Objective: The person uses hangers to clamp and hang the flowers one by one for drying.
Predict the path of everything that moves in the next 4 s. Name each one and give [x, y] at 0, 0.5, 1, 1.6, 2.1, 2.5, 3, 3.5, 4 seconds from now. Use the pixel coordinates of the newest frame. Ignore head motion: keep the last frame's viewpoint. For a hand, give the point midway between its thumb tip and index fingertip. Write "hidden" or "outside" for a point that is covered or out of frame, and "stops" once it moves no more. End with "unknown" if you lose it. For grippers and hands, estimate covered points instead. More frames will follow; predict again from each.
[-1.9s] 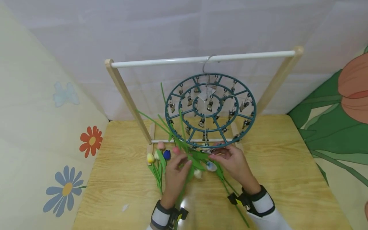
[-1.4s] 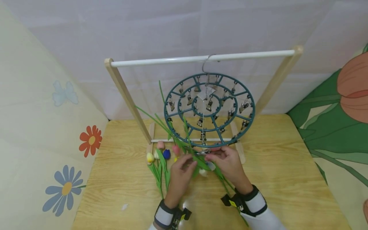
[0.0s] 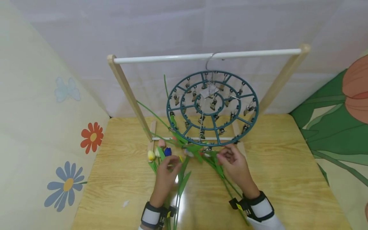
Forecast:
deep pink tulip: [222, 177] [222, 177] [227, 171] [236, 165] [239, 168] [249, 166] [247, 169] [234, 163] [210, 158]
left hand: [188, 162] [191, 168] [195, 170] [196, 171] [199, 172] [211, 174] [229, 173] [222, 171] [215, 167]
right hand: [226, 152] [227, 165] [233, 164] [243, 155] [241, 164] [251, 165] [241, 169] [222, 170] [224, 177]

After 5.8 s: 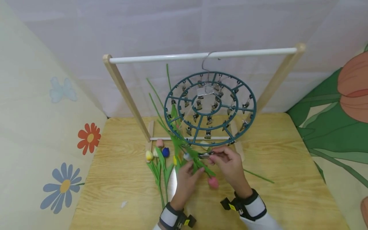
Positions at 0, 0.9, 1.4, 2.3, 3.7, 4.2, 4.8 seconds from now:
deep pink tulip: [195, 159] [195, 158] [191, 148] stops
pale pink tulip: hidden hidden hidden [172, 183] [185, 160] stops
left hand: [211, 165] [214, 166] [192, 164] [187, 180] [198, 169] [197, 162] [197, 164]
right hand: [219, 156] [214, 155] [220, 157] [208, 174] [212, 172] [209, 173] [234, 142]

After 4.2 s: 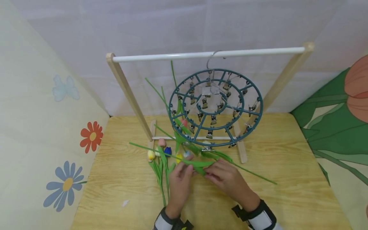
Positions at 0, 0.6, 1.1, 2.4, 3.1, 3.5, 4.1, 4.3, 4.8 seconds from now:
pale pink tulip: [186, 161] [185, 162] [189, 162] [196, 156] [196, 148] stops
yellow tulip: [158, 176] [158, 176] [158, 176] [158, 176] [156, 175] [153, 176] [147, 177] stops
left hand: [199, 163] [200, 165] [206, 165] [215, 164] [174, 171] [167, 175] [154, 171] [151, 170] [156, 171]
right hand: [212, 174] [237, 143] [232, 152] [218, 156] [226, 155] [228, 168] [224, 172] [223, 174] [221, 175]

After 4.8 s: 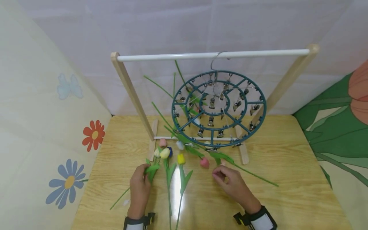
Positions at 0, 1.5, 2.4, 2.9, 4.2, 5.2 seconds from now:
yellow tulip: [145, 174] [186, 163] [185, 160] [187, 162] [197, 159] [197, 157]
left hand: [156, 170] [199, 175] [199, 163] [202, 166] [216, 168] [217, 168]
right hand: [220, 176] [219, 172] [230, 165] [245, 144] [222, 159] [222, 158]

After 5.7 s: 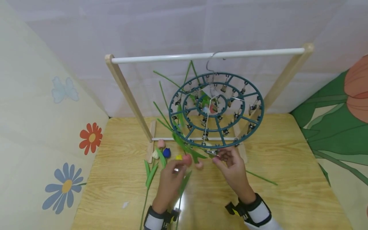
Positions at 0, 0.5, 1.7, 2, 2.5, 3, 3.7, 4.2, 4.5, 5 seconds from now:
cream white tulip: [149, 181] [148, 179] [139, 176] [136, 175] [158, 173] [180, 175] [195, 167] [194, 163] stops
left hand: [193, 165] [160, 171] [145, 175] [144, 174] [166, 173] [193, 176] [210, 169] [206, 168] [207, 165] [207, 164]
right hand: [224, 155] [235, 156] [250, 158] [249, 158] [243, 160] [227, 171] [224, 172] [226, 174] [223, 176] [241, 158]

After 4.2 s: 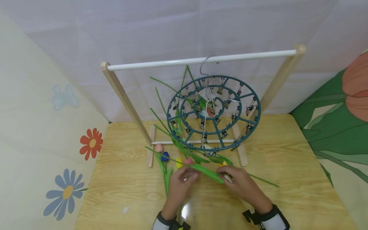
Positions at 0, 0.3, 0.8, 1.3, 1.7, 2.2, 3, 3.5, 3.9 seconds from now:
cream white tulip: [191, 166] [189, 169] [188, 166] [190, 167] [191, 167] [194, 167] [198, 165] [198, 165] [204, 162]
left hand: [204, 171] [205, 168] [205, 167] [208, 169] [208, 170] [212, 170] [214, 168] [215, 167] [208, 168]
right hand: [225, 177] [222, 178] [239, 161] [240, 147] [237, 153] [225, 162] [214, 163] [214, 163] [217, 162]

